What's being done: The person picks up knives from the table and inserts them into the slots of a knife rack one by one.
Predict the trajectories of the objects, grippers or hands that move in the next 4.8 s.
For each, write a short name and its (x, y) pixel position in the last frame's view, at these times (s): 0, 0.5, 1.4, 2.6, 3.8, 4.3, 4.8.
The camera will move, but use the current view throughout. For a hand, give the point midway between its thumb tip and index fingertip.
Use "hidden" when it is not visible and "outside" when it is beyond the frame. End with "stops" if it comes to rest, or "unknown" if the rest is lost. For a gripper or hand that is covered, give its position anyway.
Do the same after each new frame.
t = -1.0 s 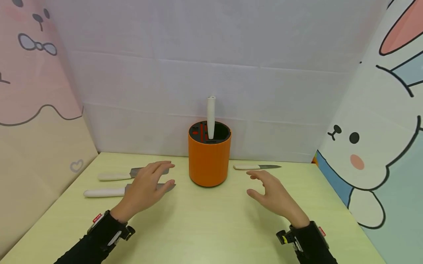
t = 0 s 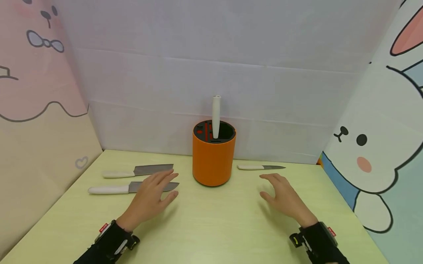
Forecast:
small white-handled paring knife: (262, 167) (262, 167) (261, 168) (263, 173) (255, 163) (243, 166) (231, 168)
right hand: (260, 184) (254, 173) (249, 171) (252, 176) (250, 163) (241, 162) (232, 163)

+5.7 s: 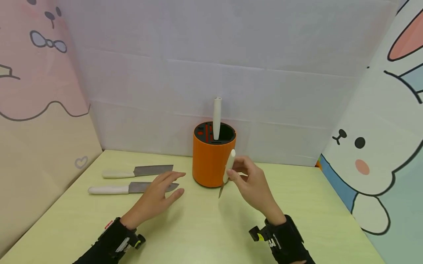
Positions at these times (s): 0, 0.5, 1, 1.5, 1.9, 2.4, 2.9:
small white-handled paring knife: (227, 173) (225, 175) (224, 177) (224, 177) (223, 177) (216, 154) (213, 118)
left hand: (184, 183) (206, 166) (224, 158) (229, 162) (228, 161) (219, 134) (217, 94)

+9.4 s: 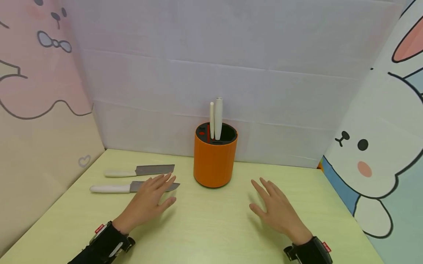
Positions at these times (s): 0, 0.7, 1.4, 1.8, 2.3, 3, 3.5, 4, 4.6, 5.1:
large white-handled chef's knife with curved tip: (134, 187) (134, 187) (135, 187) (135, 187) (137, 189) (158, 192) (182, 195) (206, 199) (218, 204) (226, 209)
left hand: (174, 188) (143, 179) (123, 191) (124, 191) (125, 194) (145, 197) (169, 197) (192, 201) (205, 206) (213, 211)

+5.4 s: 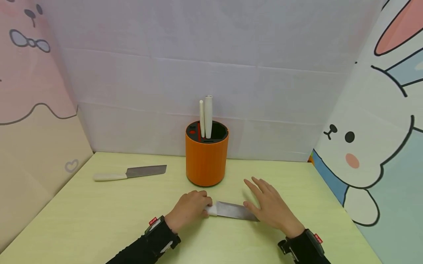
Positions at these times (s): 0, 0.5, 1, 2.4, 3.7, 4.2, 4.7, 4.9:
large white-handled chef's knife with curved tip: (221, 210) (222, 210) (222, 210) (222, 210) (227, 203) (228, 186) (229, 173) (228, 171)
left hand: (208, 212) (209, 212) (204, 201) (186, 181) stops

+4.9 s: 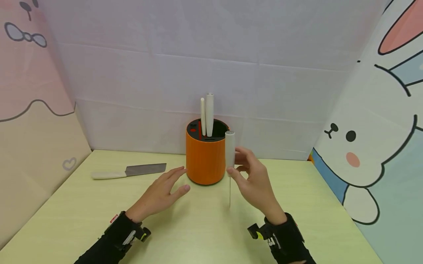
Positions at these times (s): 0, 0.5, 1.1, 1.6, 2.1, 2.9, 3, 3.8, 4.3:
large white-handled chef's knife with curved tip: (230, 170) (228, 171) (226, 172) (226, 173) (226, 172) (225, 170) (225, 170) (212, 131) hidden
left hand: (187, 178) (188, 178) (195, 175) (217, 155) (229, 147) (231, 149) (230, 148) (216, 102) unknown

